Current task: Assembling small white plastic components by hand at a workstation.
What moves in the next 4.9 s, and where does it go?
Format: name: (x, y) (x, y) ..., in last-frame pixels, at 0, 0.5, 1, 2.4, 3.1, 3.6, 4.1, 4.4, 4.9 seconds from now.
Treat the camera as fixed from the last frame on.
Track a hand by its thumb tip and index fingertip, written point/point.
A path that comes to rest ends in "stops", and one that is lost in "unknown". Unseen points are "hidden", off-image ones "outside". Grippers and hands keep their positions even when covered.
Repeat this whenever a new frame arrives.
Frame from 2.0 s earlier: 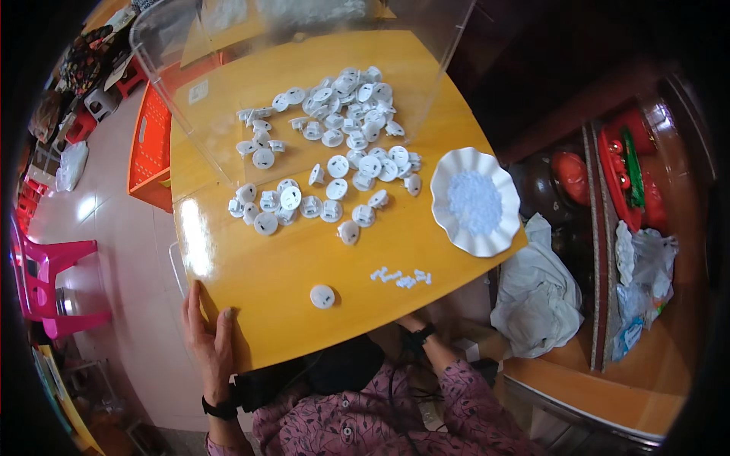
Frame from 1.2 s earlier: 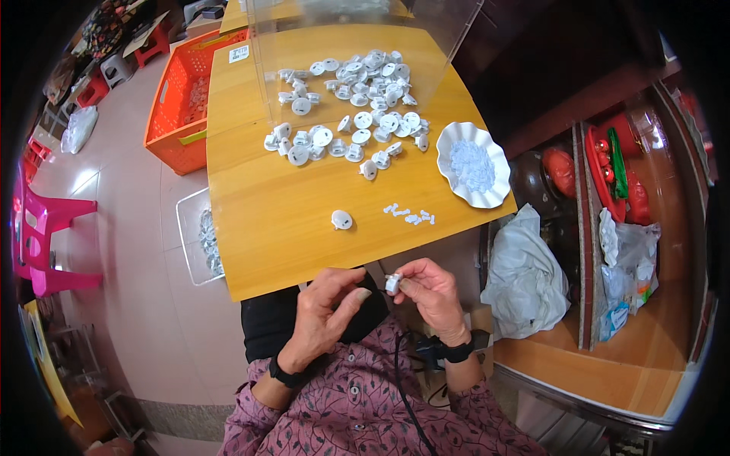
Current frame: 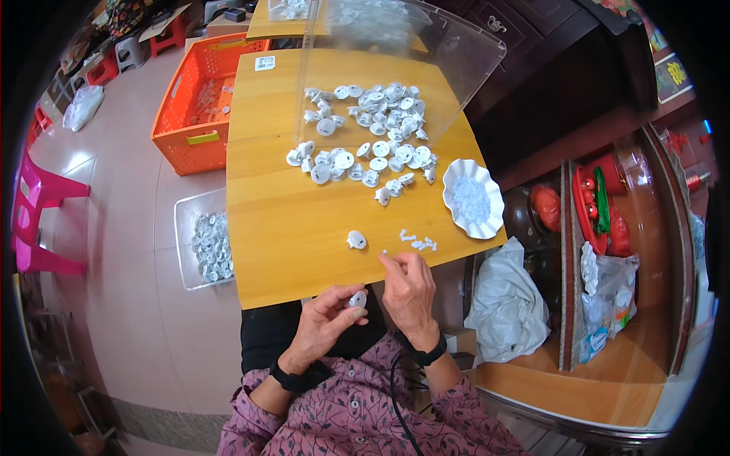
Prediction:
white round plastic cap: (358, 300) (356, 299) (348, 296) (348, 298) (348, 297) (347, 296) (345, 299) (346, 300) (333, 300)
tiny white plastic pin: (384, 252) (383, 256) (384, 277) hidden hidden hidden hidden hidden hidden
left hand: (360, 310)/(363, 288) (356, 308)/(360, 286) (343, 303)/(349, 279) (349, 311)/(348, 285) (350, 312)/(348, 284) (349, 310)/(346, 282) (351, 313)/(348, 287) (350, 313)/(347, 287) (339, 314)/(334, 286)
right hand: (392, 271)/(386, 253) (383, 284)/(382, 260) (384, 284)/(385, 280) (360, 300)/(365, 289) (360, 302)/(362, 294) (360, 301)/(363, 293) (357, 303)/(359, 303) (358, 302)/(361, 301) (346, 304)/(349, 301)

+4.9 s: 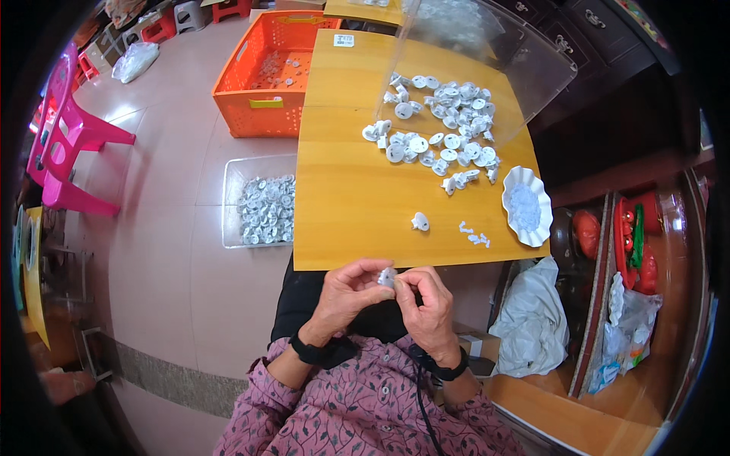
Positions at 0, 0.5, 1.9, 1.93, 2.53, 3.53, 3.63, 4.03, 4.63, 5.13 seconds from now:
white round plastic cap: (420, 221) (420, 221) (396, 261) (395, 261) (394, 262) (391, 260) (391, 261) (396, 264) (405, 274) (405, 273)
tiny white plastic pin: hidden hidden (448, 235) (448, 235) (456, 235) (424, 259) (422, 262) hidden hidden hidden
left hand: (389, 291)/(388, 263) (232, 206)/(229, 198) (389, 260)/(392, 247) (389, 260)/(393, 247) (389, 260)/(392, 248) (382, 262)/(389, 243) (382, 262)/(390, 243) (386, 268)/(395, 246) (401, 288)/(404, 258) (402, 286)/(405, 259)
right hand: (400, 283)/(404, 279) (420, 259)/(425, 254) (456, 251)/(455, 237) (458, 251)/(457, 238) (447, 249)/(448, 235) (413, 275)/(423, 259) (416, 274)/(423, 260) (427, 273)/(431, 268) (421, 278)/(419, 270) (415, 276)/(414, 273)

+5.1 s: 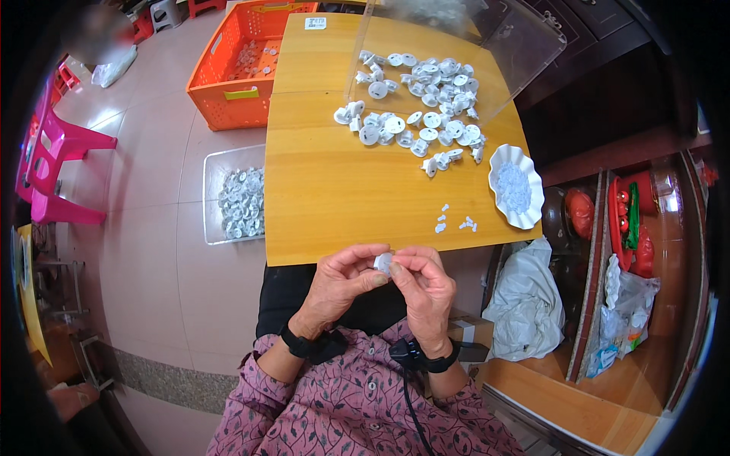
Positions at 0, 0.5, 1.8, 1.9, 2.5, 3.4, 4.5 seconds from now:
white round plastic cap: (383, 263) (382, 265) (382, 269) (381, 269) (380, 270) (368, 265) hidden
white round plastic cap: (429, 166) (429, 166) (429, 166) (429, 166) (429, 166) (429, 166) (413, 185)
left hand: (382, 277)/(385, 247) (385, 282)/(386, 251) (385, 283)/(387, 258) (385, 282)/(387, 258) (384, 284)/(385, 260) (371, 279)/(374, 254) (307, 227)/(309, 214)
right hand: (395, 266)/(395, 262) (393, 267)/(394, 264) (395, 269)/(400, 266) (395, 269)/(400, 266) (390, 271)/(397, 268) (381, 269)/(386, 265) (406, 219)/(410, 194)

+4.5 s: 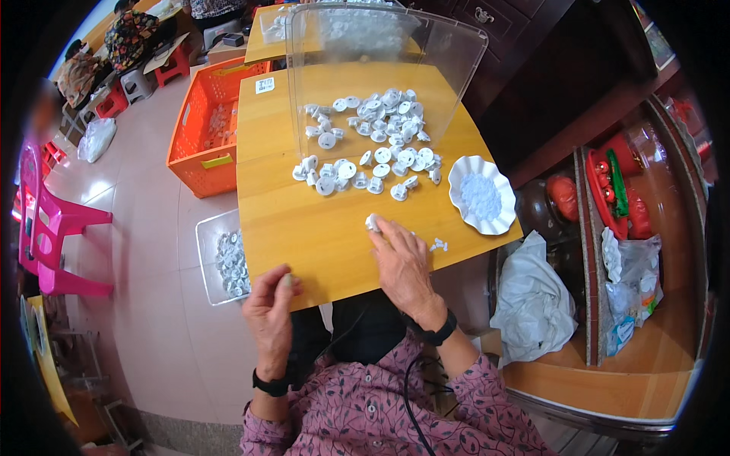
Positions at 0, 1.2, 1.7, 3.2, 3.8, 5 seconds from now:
white round plastic cap: (373, 222) (340, 280) stops
tiny white plastic pin: hidden hidden (412, 268) (395, 265) stops
left hand: (287, 279)/(287, 267) (342, 287)/(336, 267) (343, 286)/(336, 269) (348, 288)/(344, 271) (349, 288)/(347, 271) (350, 288)/(349, 274)
right hand: (377, 254)/(375, 230) (423, 269)/(422, 258) (415, 279)/(416, 271) (396, 268)/(399, 268) (400, 265)/(399, 264) (393, 283)/(391, 269)

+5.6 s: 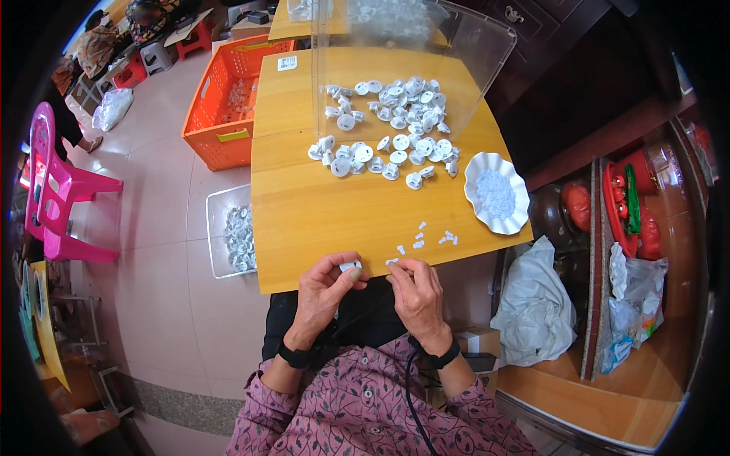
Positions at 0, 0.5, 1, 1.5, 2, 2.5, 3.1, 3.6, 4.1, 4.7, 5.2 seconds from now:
white round plastic cap: (350, 267) (350, 266) (349, 265) (348, 264) (364, 270) (370, 272) (372, 273) stops
tiny white plastic pin: (392, 261) (394, 265) (398, 264) (411, 255) (397, 270) (383, 273) hidden hidden hidden hidden hidden
left hand: (356, 271)/(357, 257) (354, 269)/(358, 256) (354, 268)/(357, 255) (352, 267)/(356, 254) (365, 280)/(363, 254) (365, 283)/(367, 254) (373, 288)/(373, 260) stops
right hand: (393, 278)/(394, 266) (397, 273)/(400, 266) (400, 274)/(397, 268) (415, 255)/(408, 252) (403, 269)/(405, 264) (388, 279)/(387, 273) stops

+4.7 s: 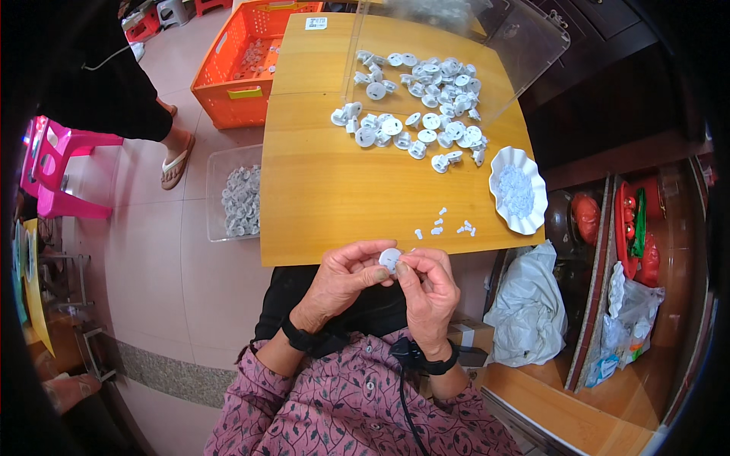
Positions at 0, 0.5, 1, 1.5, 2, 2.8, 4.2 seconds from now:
left hand: (383, 272)/(391, 244) (385, 274)/(391, 246) (387, 274)/(391, 246) (386, 272)/(392, 246) (388, 278)/(395, 249) (383, 273)/(392, 249) (223, 199)/(222, 182)

